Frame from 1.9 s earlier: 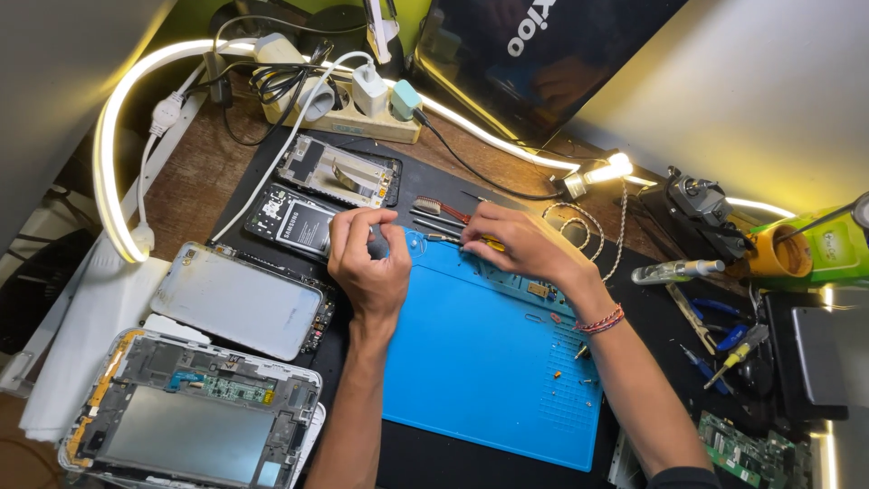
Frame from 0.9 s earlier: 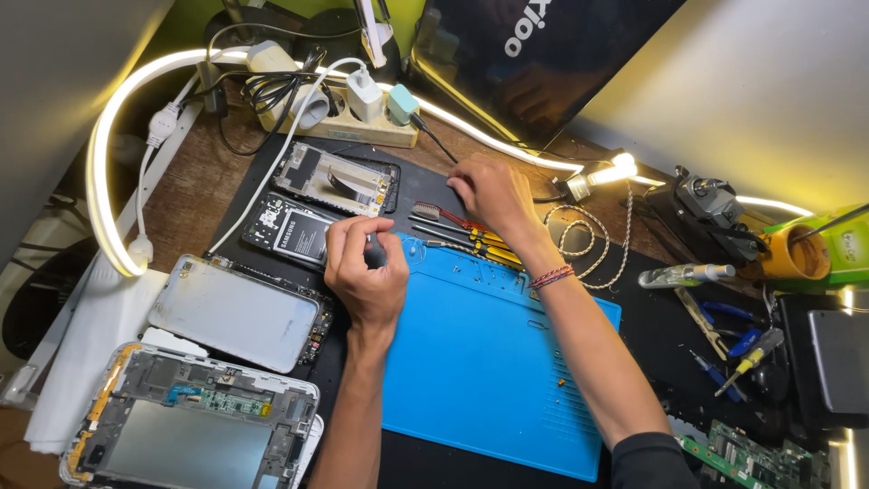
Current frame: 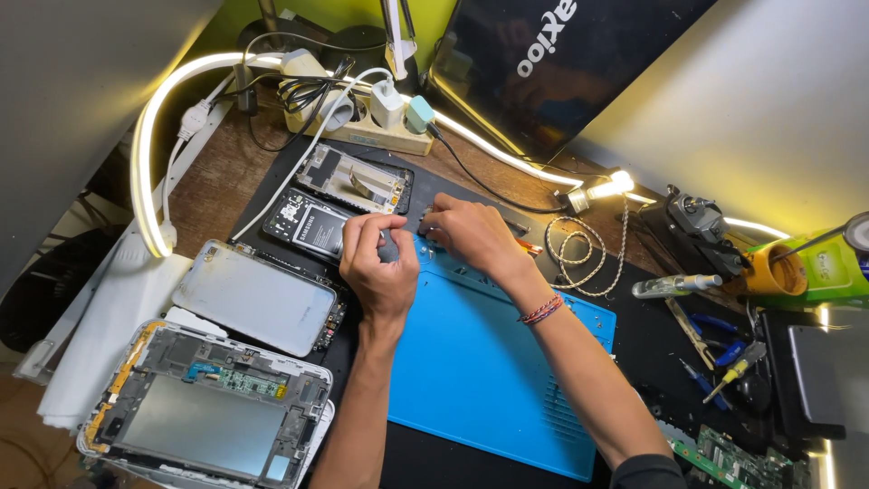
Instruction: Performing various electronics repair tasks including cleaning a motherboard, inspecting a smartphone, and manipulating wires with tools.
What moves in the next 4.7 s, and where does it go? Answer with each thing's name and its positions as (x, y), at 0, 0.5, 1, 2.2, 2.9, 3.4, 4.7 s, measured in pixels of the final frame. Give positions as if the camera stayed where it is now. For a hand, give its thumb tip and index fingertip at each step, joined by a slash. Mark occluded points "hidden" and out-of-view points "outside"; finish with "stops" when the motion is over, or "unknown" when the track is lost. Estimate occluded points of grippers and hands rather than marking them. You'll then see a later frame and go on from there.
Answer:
braided cable: (578, 251) (578, 251) (578, 251) (585, 261) (580, 256) (579, 255) (559, 250)
left hand: (389, 228)/(406, 224) (387, 227)/(403, 223) (384, 227)/(400, 223) (417, 239)/(433, 234) (417, 238)/(431, 234) (405, 236)/(418, 231) (434, 249)/(453, 247)
right hand: (435, 236)/(428, 234) (431, 231)/(427, 232) (444, 242)/(440, 239) (452, 280)/(453, 281) (426, 284)/(430, 269) (428, 277)/(435, 274) (580, 270)/(576, 262)

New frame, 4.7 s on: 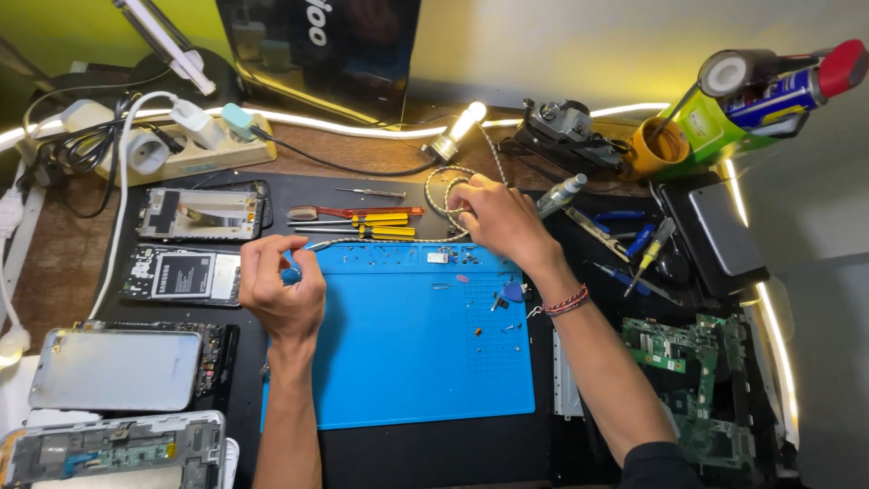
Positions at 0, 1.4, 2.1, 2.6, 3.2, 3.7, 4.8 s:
left hand: (290, 251)/(305, 243) (298, 253)/(313, 249) (304, 254)/(320, 251) (302, 255)/(316, 251) (348, 259)/(365, 260) (484, 262)/(495, 252) (477, 233)/(474, 208)
right hand: (462, 216)/(457, 209) (496, 222)/(495, 219) (490, 243)/(481, 236) (458, 260)/(447, 250) (559, 258)/(550, 254) (574, 272)/(568, 272) (548, 196)/(560, 188)

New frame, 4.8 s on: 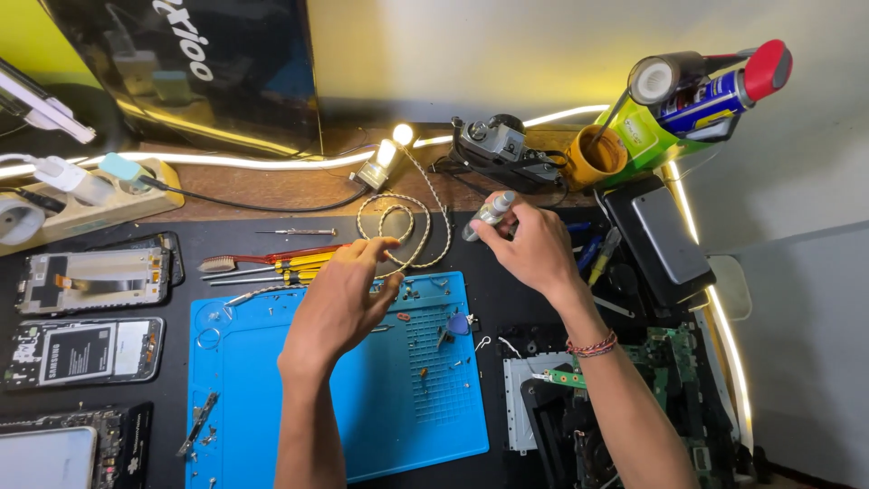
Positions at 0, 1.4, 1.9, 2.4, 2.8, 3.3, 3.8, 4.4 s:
small clear spray bottle: (489, 216) (219, 224) stops
left hand: (401, 277)/(399, 247) (241, 261)/(253, 249) (318, 260)/(331, 241) (334, 261)/(348, 241) (334, 264)/(349, 243) (341, 263)/(353, 243) (375, 273)/(382, 252) (334, 268)/(336, 242)
right hand: (481, 224)/(494, 212) (438, 228)/(432, 232) (444, 225)/(439, 226) (490, 242)/(481, 240) (489, 250)/(483, 251) (451, 281)/(451, 283) (523, 259)/(514, 256) (543, 265)/(542, 254)

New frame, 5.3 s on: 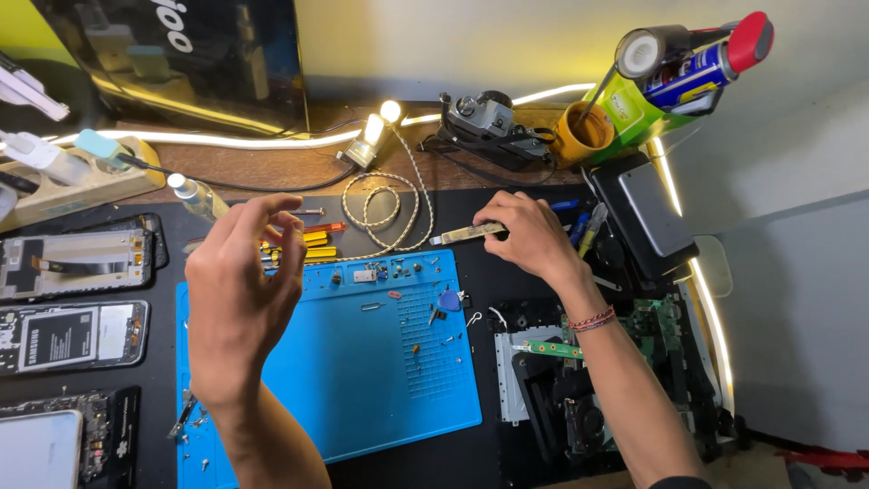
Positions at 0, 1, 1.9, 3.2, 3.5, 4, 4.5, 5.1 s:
blue-handled cutting pliers: (573, 215) (469, 229) (508, 207) (476, 212) stops
blue-handled screwdriver: hidden hidden (557, 272) (557, 272) (557, 272) (557, 272) (557, 272) (526, 259)
small blue pry tool: hidden hidden hidden hidden (515, 220) (447, 262) (430, 266) (430, 266)
left hand: (292, 224)/(297, 206) (300, 228)/(306, 213) (355, 233)/(364, 213) (439, 255)/(454, 235) (429, 251)/(453, 227) (364, 269)/(375, 264) (395, 266)/(402, 249) (419, 273)/(425, 256)
right hand: (487, 236)/(477, 224) (481, 216)/(453, 207) (523, 212)/(513, 200) (519, 205)/(494, 190) (531, 230)/(520, 217) (455, 269)/(444, 262) (557, 263)/(551, 249) (519, 261)/(516, 252)

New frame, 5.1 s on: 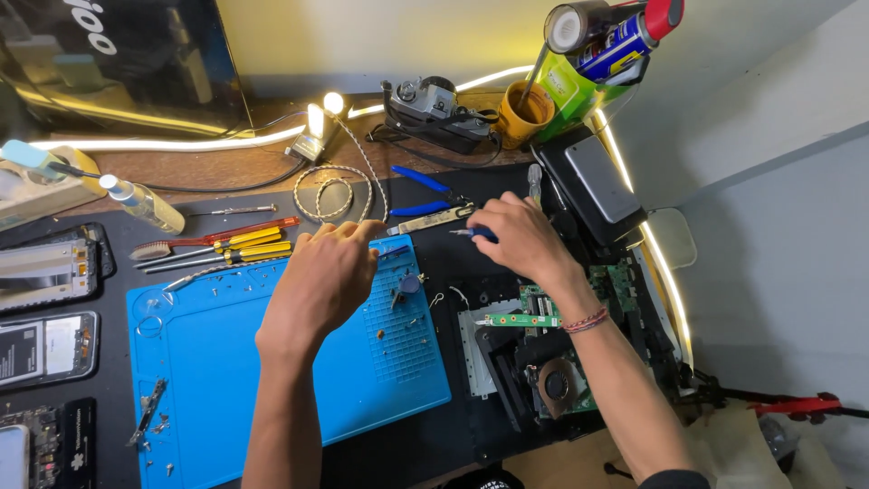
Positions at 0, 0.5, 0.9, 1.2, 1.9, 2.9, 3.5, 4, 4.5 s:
yellow and clear tester screwdriver: (535, 187) (537, 203) (545, 194) (530, 190) (506, 183) (487, 182) stops
blue-handled screwdriver: (479, 232) (445, 235) stops
flat steel tweezers: (507, 207) (507, 207) (507, 207) (507, 207) (507, 207) (442, 249) (459, 245) stops
thin black screwdriver: hidden hidden hidden hidden hidden hidden (521, 240) (491, 252) (505, 199)
left hand: (371, 253)/(377, 237) (371, 253)/(368, 234) (389, 267)/(396, 244) (381, 259)/(388, 236) (374, 253)/(376, 234) (374, 259)/(378, 237) (395, 271)/(401, 241) (393, 270)/(397, 245) (380, 267)/(386, 245)
right hand: (477, 238)/(473, 230) (537, 227)/(517, 223) (535, 224)/(528, 232) (497, 193)/(464, 200) (449, 181)/(437, 179) (446, 254)/(442, 243) (540, 249)/(540, 244) (498, 257)/(502, 258) (495, 201)/(498, 194)

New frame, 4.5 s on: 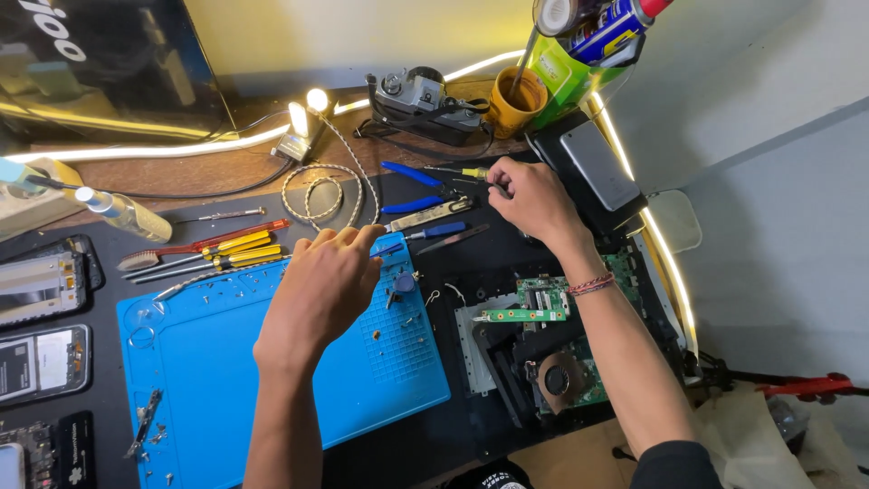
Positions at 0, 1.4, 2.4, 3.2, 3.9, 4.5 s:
thin black screwdriver: (501, 190) (502, 193) (490, 184) stops
fine pointed tweezers: hidden hidden (513, 241) (473, 243) (463, 254) (463, 254)
round black cap: (540, 218) (540, 218) (540, 218) (551, 227) (560, 234) (593, 226)
left hand: (372, 267)/(378, 244) (367, 268)/(375, 242) (368, 265)/(373, 240) (367, 271)/(376, 243) (391, 278)/(400, 258) (399, 286)/(400, 245)
right hand: (490, 193)/(492, 186) (529, 148)/(510, 141) (503, 187)/(502, 182) (494, 222)/(497, 232) (530, 246)/(524, 216) (532, 214)/(534, 186)

